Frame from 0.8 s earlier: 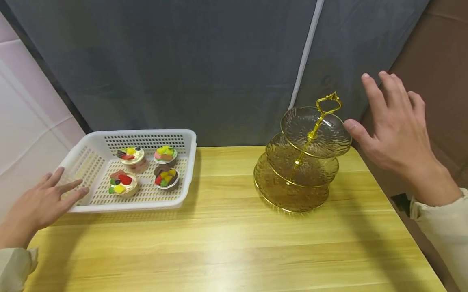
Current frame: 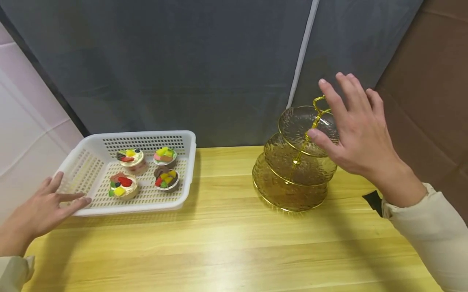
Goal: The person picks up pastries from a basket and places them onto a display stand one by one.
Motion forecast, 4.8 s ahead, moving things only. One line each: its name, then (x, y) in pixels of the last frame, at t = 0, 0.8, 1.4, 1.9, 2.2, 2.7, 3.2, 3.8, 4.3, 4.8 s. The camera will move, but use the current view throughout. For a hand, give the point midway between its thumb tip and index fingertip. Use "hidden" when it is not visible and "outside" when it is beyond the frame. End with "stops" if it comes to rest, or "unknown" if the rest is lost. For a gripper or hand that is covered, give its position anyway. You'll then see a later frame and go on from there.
cupcake with pink, yellow and green topping: (165, 157) (165, 156) (165, 156) (164, 156) (164, 156) (161, 156) (157, 155) (152, 152) (148, 150) (148, 150)
right hand: (305, 108) (237, 124) (213, 134) (190, 137) (179, 141) (167, 150) (159, 158) (153, 172) stops

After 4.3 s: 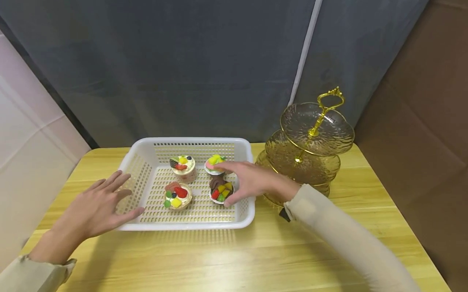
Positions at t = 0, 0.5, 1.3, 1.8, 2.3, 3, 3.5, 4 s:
chocolate cupcake with fruit: (222, 191) (222, 191) (220, 191) (218, 192) (215, 193) (214, 184) (216, 179) (228, 178)

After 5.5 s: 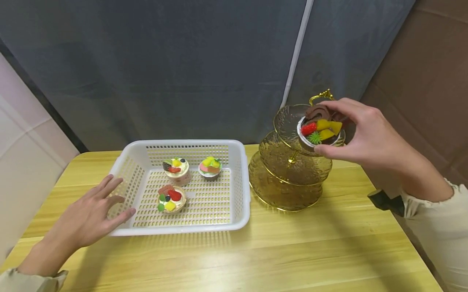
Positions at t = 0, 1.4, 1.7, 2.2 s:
right hand: (305, 131) (318, 123) (322, 105) (301, 96)

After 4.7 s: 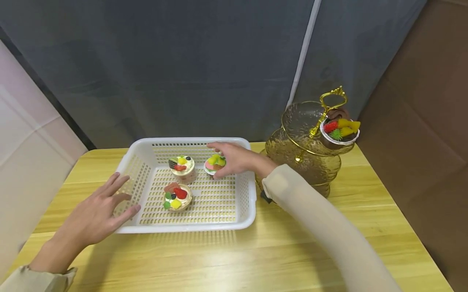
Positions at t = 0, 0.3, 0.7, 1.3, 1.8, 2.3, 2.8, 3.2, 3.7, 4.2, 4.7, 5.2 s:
cupcake with pink, yellow and green topping: (215, 165) (215, 165) (214, 166) (214, 167) (214, 168) (213, 168) (208, 165) (207, 161) (205, 158) (209, 154) (227, 142) (254, 127)
right hand: (200, 161) (201, 162) (201, 162) (201, 166) (203, 167) (204, 171) (199, 167) (196, 159) (194, 156) (198, 151) (217, 141) (244, 127)

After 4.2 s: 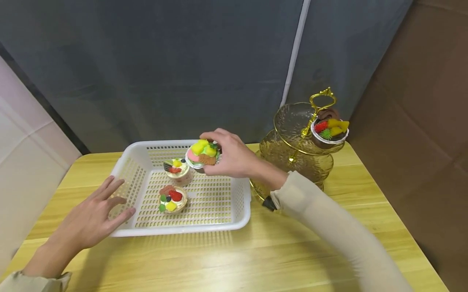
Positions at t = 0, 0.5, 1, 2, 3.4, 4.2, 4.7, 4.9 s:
cupcake with pink, yellow and green topping: (203, 155) (220, 143) (246, 128) (290, 119) (295, 124) (290, 122) stops
right hand: (193, 153) (211, 142) (237, 127) (280, 118) (285, 125) (244, 123) (210, 137) (199, 145)

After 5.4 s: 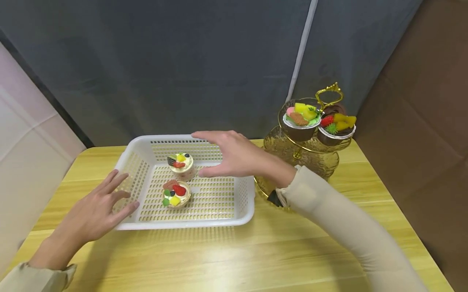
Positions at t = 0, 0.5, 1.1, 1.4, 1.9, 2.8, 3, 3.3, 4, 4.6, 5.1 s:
cream cupcake with strawberry and green leaves: (176, 195) (176, 195) (176, 195) (176, 195) (175, 195) (175, 195) (175, 194) (175, 195) (175, 178) (182, 167) (204, 164)
right hand: (186, 154) (175, 169) (168, 180) (165, 186) (165, 192) (164, 195) (164, 195) (164, 195) (165, 177) (172, 165) (192, 162)

